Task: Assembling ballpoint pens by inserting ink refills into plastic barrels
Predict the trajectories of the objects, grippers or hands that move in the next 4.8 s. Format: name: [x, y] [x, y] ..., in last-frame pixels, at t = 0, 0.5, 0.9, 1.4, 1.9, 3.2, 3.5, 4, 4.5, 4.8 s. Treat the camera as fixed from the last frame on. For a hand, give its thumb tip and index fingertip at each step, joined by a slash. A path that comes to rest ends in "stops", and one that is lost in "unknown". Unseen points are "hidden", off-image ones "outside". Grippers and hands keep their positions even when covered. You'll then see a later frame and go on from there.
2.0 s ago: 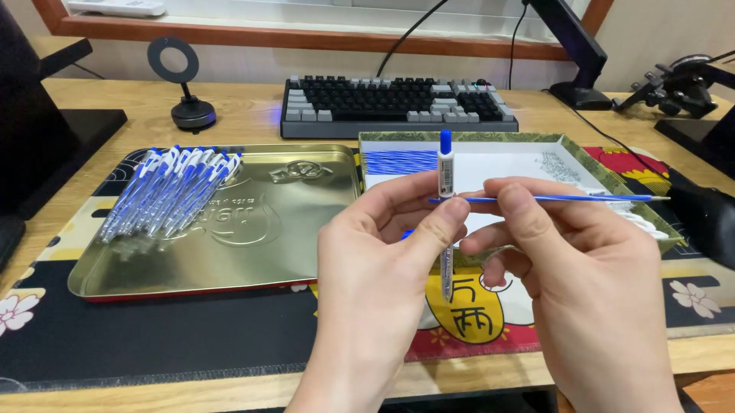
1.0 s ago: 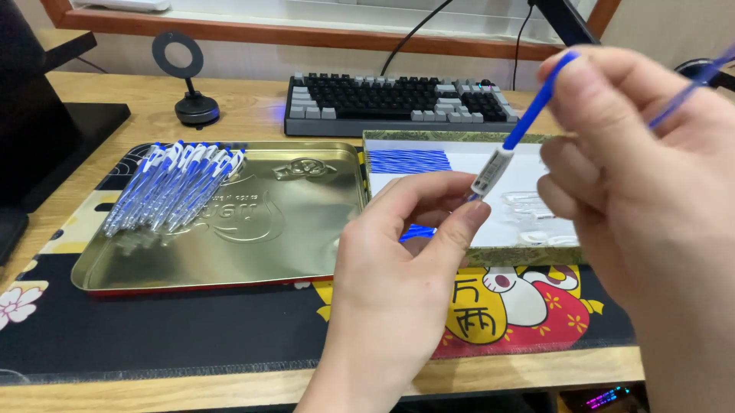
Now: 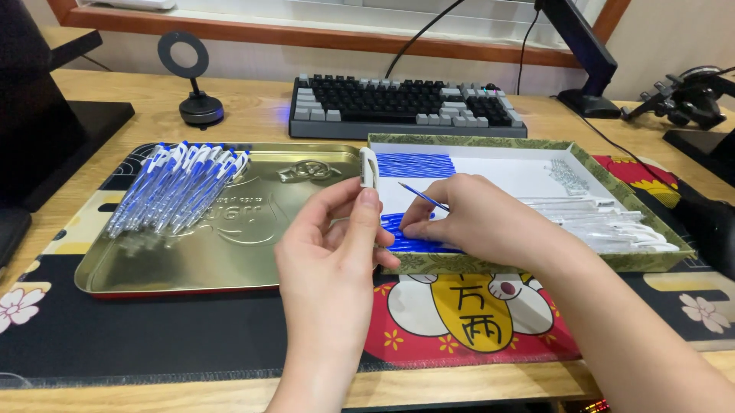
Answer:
blue ink refill: [431, 200] [424, 195] [482, 176] [584, 154] [534, 120] [608, 163] [598, 166] [594, 69] [559, 137] [546, 86]
clear pen barrel with white clip: [372, 206] [375, 210] [388, 227] [458, 174] [457, 102] [566, 206] [560, 208] stops
blue ink refill: hidden hidden [392, 244] [466, 181] [450, 123] [421, 139] [417, 140] [466, 181] [437, 158] [400, 144]
small metal spring: hidden hidden hidden hidden hidden [420, 96] [416, 97] [487, 131] [546, 178] hidden
left hand: [370, 193]/[371, 183] [374, 194]/[374, 186] [385, 192]/[362, 121] [373, 179]/[370, 172] [416, 200]/[410, 173] [399, 203]/[401, 183] [397, 203]/[399, 184] [426, 223]/[440, 203] [418, 218]/[429, 198] [413, 209]/[417, 202]
right hand: [410, 231]/[408, 233] [406, 220]/[398, 223] [420, 174]/[390, 216] [487, 153]/[466, 161] [435, 129]/[438, 138] [569, 202]/[573, 207] [567, 205]/[562, 215] [501, 104]/[480, 109] [542, 171]/[547, 180] [495, 116]/[480, 127]

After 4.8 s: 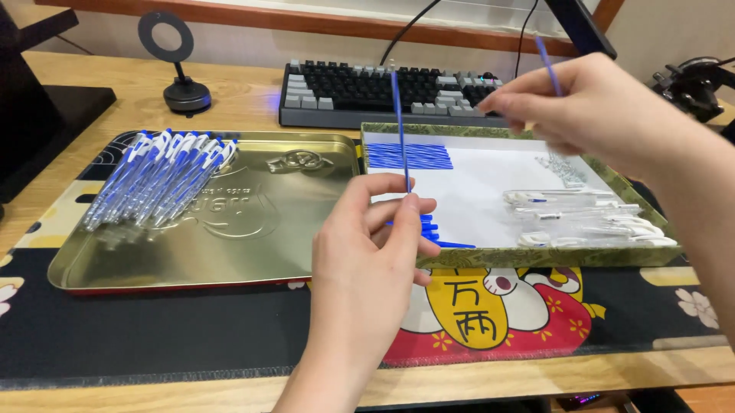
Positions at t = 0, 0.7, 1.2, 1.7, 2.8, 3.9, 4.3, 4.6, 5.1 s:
blue ink refill: [551, 71] [446, 108] [408, 115] hidden [566, 151] [541, 228] [550, 221] [552, 218] [593, 167]
blue ink refill: [401, 128] [400, 138] [394, 150] [399, 152] hidden hidden hidden hidden hidden
clear pen barrel with white clip: hidden hidden hidden hidden [442, 216] [423, 223] [442, 223] [441, 227] [462, 227]
blue pen plunger: hidden hidden hidden hidden [520, 166] [406, 135] [436, 140] [433, 137] [509, 166]
blue ink refill: hidden hidden hidden hidden hidden [426, 239] [444, 241] [442, 243] hidden
left hand: [411, 200]/[416, 193] [392, 193]/[401, 173] [403, 200]/[418, 185] [306, 157]/[325, 151] [461, 215]/[466, 205] [429, 192]/[428, 174] [459, 204]/[438, 177] [456, 206]/[436, 180] [486, 231]/[474, 209]
right hand: [497, 103]/[481, 114] [433, 140]/[437, 144] [410, 140]/[411, 143] [582, 16]/[570, 34] [503, 172]/[469, 179] [492, 203]/[456, 195] [496, 199]/[459, 194] [509, 196]/[463, 200] [515, 179]/[497, 199]

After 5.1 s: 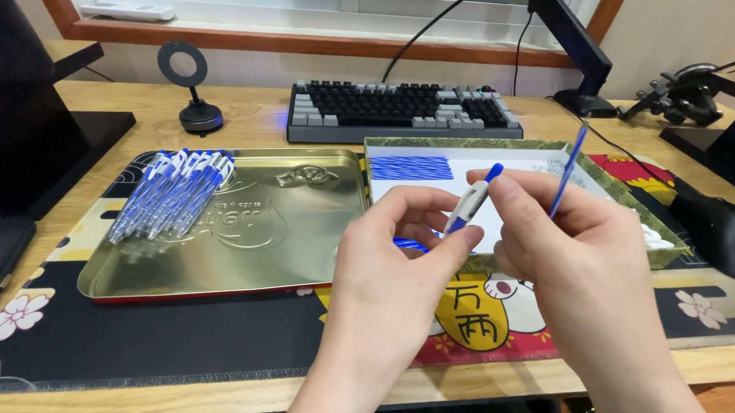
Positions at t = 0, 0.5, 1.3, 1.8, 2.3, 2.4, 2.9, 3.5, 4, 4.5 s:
blue ink refill: [567, 172] [600, 94] [410, 224] [411, 230] [443, 212] [465, 213] [514, 124] [578, 32] [622, 39] [616, 171]
clear pen barrel with white clip: [452, 229] [453, 208] [356, 206] [344, 200] [367, 202] [386, 187] [459, 129] [502, 57] [568, 75] [600, 214]
blue pen plunger: [493, 173] [499, 130] [404, 238] [404, 239] [402, 240] hidden hidden hidden hidden hidden
blue ink refill: hidden hidden hidden hidden [369, 214] [388, 191] [461, 129] [438, 127] [428, 126] [415, 115]
small metal spring: hidden hidden hidden hidden hidden hidden hidden hidden [449, 98] [435, 83]
left hand: [474, 232]/[463, 213] [456, 220]/[459, 203] [352, 192]/[363, 189] [342, 188]/[347, 172] [359, 157]/[342, 113] [364, 141]/[342, 110] [399, 133]/[389, 139] [401, 173]/[408, 170] [392, 175]/[400, 172] [382, 169]/[393, 168]
right hand: [498, 185]/[484, 203] [513, 115]/[493, 126] [389, 244]/[392, 254] [388, 240]/[420, 269] [402, 221]/[396, 265] [417, 235]/[400, 228] [457, 127]/[451, 151] [506, 34]/[508, 61] [566, 78]/[555, 84] [592, 218]/[595, 216]

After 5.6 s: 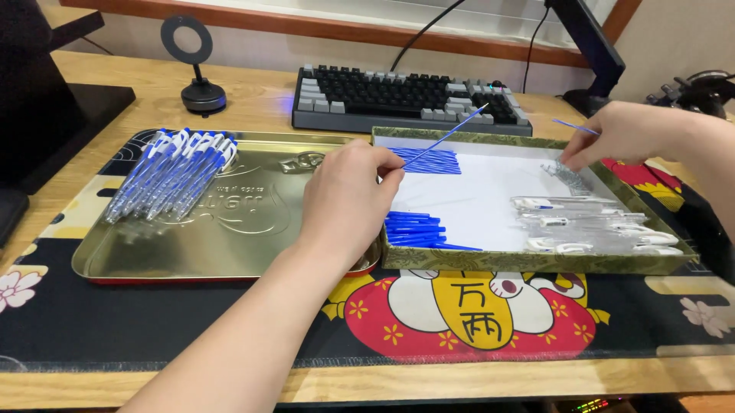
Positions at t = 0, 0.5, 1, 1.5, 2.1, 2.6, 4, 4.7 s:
blue ink refill: [579, 128] [571, 96] [462, 79] [447, 102] [477, 127] [472, 134] [551, 110] [542, 174]
blue ink refill: [443, 138] [449, 128] [419, 101] [416, 153] [416, 153] [416, 153] hidden hidden
clear pen barrel with white clip: hidden hidden hidden hidden hidden hidden [324, 141] [433, 194]
blue pen plunger: hidden hidden hidden hidden hidden hidden [351, 96] [418, 105]
left hand: [394, 171]/[401, 171] [400, 174]/[407, 173] [401, 147]/[409, 143] [365, 115]/[376, 126] [363, 119]/[377, 124] [366, 126]/[379, 126] [322, 151]/[334, 125] [434, 160]/[441, 142]
right hand: [566, 165]/[567, 172] [538, 123]/[551, 153] [421, 114]/[426, 133] [436, 131]/[443, 136] [475, 153]/[465, 156] [477, 157]/[463, 163] [525, 104]/[495, 120] [502, 163]/[472, 166]

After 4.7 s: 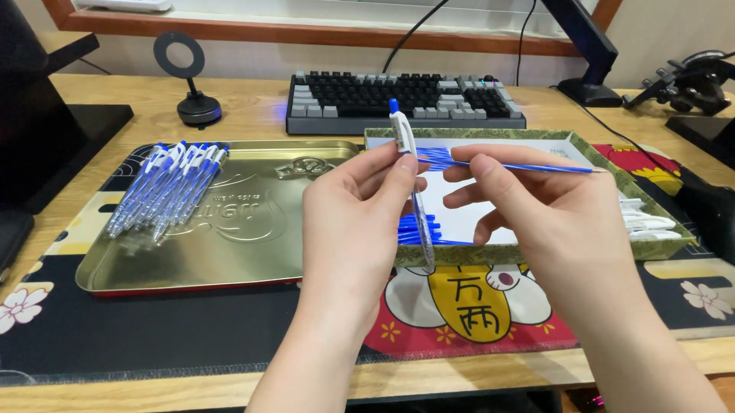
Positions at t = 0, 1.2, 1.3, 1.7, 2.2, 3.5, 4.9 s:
blue ink refill: [517, 168] [501, 123] [496, 130] [527, 111] [578, 79] [454, 180] hidden
clear pen barrel with white clip: [415, 193] [413, 183] [413, 180] [399, 180] [381, 187] [366, 137] [688, 47]
blue pen plunger: [394, 107] [457, 145] [456, 146] [450, 141] [493, 119] [411, 228] hidden
blue ink refill: [417, 206] [408, 187] [406, 185] [390, 183] [372, 193] [369, 139] [415, 93]
left hand: [412, 159]/[420, 142] [423, 184]/[433, 165] [421, 185]/[432, 168] [435, 173]/[408, 191] [410, 172]/[391, 205] [320, 100]/[318, 89] [399, 168]/[402, 167]
right hand: [477, 159]/[450, 163] [467, 154]/[485, 186] [454, 151]/[433, 151] [470, 125]/[451, 133] [519, 80]/[500, 92] [395, 200]/[373, 193] outside/[677, 37]

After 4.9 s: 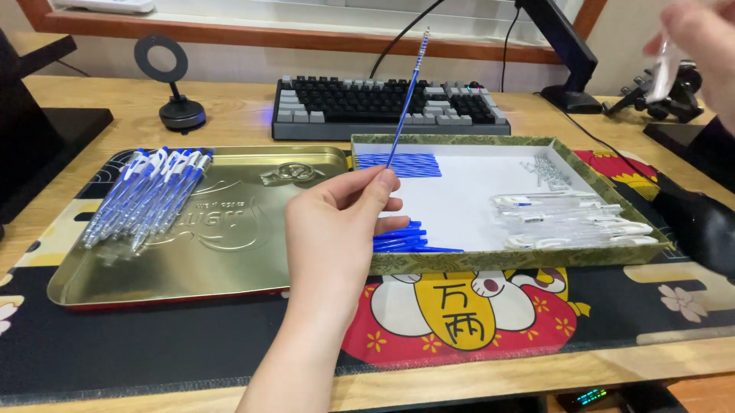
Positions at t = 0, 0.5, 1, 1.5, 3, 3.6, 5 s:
blue ink refill: hidden [600, 167] [661, 58] [572, 55] [398, 127] [444, 63] [668, 127]
clear pen barrel with white clip: [666, 57] [552, 202] [549, 203] [549, 203] hidden hidden hidden
blue ink refill: [407, 101] [393, 99] [460, 136] [434, 137] [385, 157] [382, 160] hidden
small metal spring: [421, 52] [403, 49] [493, 99] [529, 106] hidden hidden hidden
left hand: [389, 173]/[392, 172] [383, 171]/[386, 170] [405, 192]/[413, 186] [392, 188]/[398, 185] [365, 183]/[367, 184] [362, 186]/[372, 184] [188, 201]/[178, 193]
right hand: [670, 8]/[655, 47] [570, 196]/[566, 203] [590, 87]/[557, 100] [524, 100]/[530, 113] [399, 152]/[393, 144] [437, 79]/[429, 100] [649, 97]/[597, 126]

